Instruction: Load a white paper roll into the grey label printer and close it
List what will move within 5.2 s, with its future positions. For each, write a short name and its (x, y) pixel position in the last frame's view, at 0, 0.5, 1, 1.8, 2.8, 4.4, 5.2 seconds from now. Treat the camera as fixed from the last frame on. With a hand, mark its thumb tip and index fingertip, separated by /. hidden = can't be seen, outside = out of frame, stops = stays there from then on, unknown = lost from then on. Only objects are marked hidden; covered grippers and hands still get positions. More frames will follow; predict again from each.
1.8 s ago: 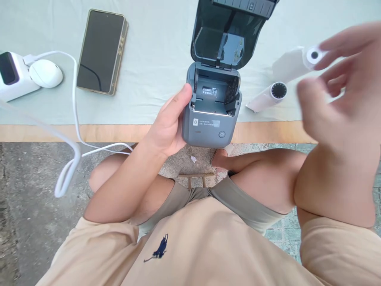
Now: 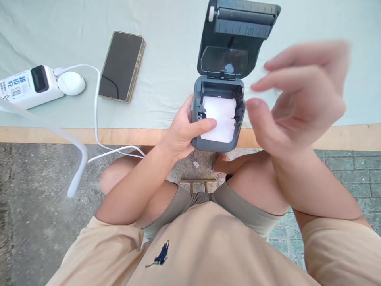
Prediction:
thin white paper roll with wide black core: (219, 113) (221, 131) (218, 135) (214, 126) (293, 95) hidden (260, 112)
thick white paper roll with narrow core: (294, 80) (294, 80) (294, 80) hidden hidden (258, 89) (240, 96)
left hand: (220, 117)/(215, 97) (222, 122)/(214, 95) (190, 90)/(220, 93) (190, 87)/(213, 92) (207, 98)/(206, 77) (216, 103)/(211, 76) (218, 110)/(207, 77)
right hand: (245, 105)/(245, 92) (264, 86)/(252, 51) (223, 114)/(217, 84) (239, 111)/(243, 80) (297, 95)/(289, 60) (257, 99)/(253, 60) (244, 106)/(247, 101)

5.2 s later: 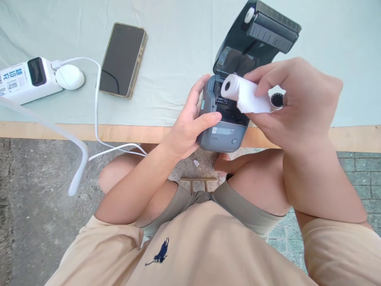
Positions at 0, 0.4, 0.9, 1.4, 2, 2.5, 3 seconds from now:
grey label printer: (225, 110) (224, 108) (229, 109) (232, 105) (227, 112) (227, 110) (232, 112)
thick white paper roll with narrow core: (247, 93) (230, 110) (230, 118) (229, 121) (222, 142) (224, 141) (229, 141)
left hand: (224, 107)/(213, 72) (210, 97)/(216, 74) (235, 126)/(206, 69) (227, 133)/(208, 72) (214, 110)/(220, 92) (221, 112)/(223, 98) (225, 110)/(228, 100)
right hand: (251, 103)/(255, 98) (238, 121)/(240, 121) unknown

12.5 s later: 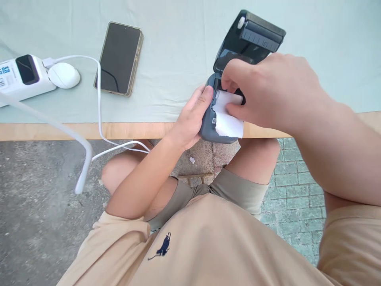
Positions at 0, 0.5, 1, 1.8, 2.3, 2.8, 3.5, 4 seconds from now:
grey label printer: (225, 102) (227, 101) (223, 102) (226, 102) (224, 102) (224, 102) (219, 98) (219, 94)
thin white paper roll with wide black core: hidden hidden (256, 99) (257, 96) (284, 91) (247, 85) (229, 88) (224, 100)
thick white paper roll with narrow core: (229, 107) (232, 108) (331, 88) (299, 95) (299, 95) (299, 95) (299, 95) hidden
left hand: (212, 83)/(223, 88) (213, 84)/(225, 88) (206, 85)/(227, 85) (206, 83)/(232, 89) (203, 85)/(220, 88) (207, 85)/(225, 81) (212, 91)/(213, 85) (195, 82)/(201, 77)
right hand: (233, 103)/(231, 88) (235, 107)/(234, 92) (340, 84)/(318, 83) (246, 109)/(257, 83) (278, 100)/(295, 70) (242, 107)/(262, 75) (232, 100)/(231, 92) (241, 104)/(238, 103)

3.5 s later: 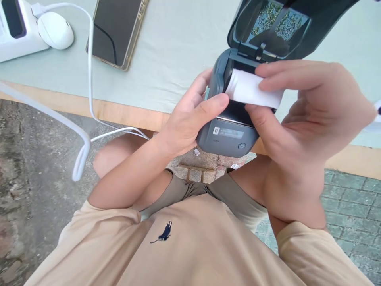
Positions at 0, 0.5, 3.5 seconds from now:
grey label printer: (237, 97) (241, 90) (244, 96)
thin white paper roll with wide black core: (255, 89) (240, 111) (244, 104)
left hand: (229, 84)/(234, 75) (208, 66)/(220, 58) (231, 92)/(246, 60)
right hand: (256, 104)/(259, 93) (270, 116)/(264, 114) (274, 96)/(258, 86)

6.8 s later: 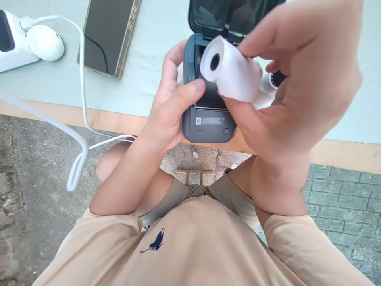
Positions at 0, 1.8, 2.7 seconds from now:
grey label printer: (213, 89) (221, 88) (216, 89)
thick white paper roll with narrow core: (231, 71) (218, 126) (217, 136)
left hand: (200, 75)/(202, 46) (210, 126)/(201, 50) (182, 45)/(213, 67)
right hand: (237, 81)/(237, 67) (271, 82)/(248, 83) (232, 114)/(241, 98)

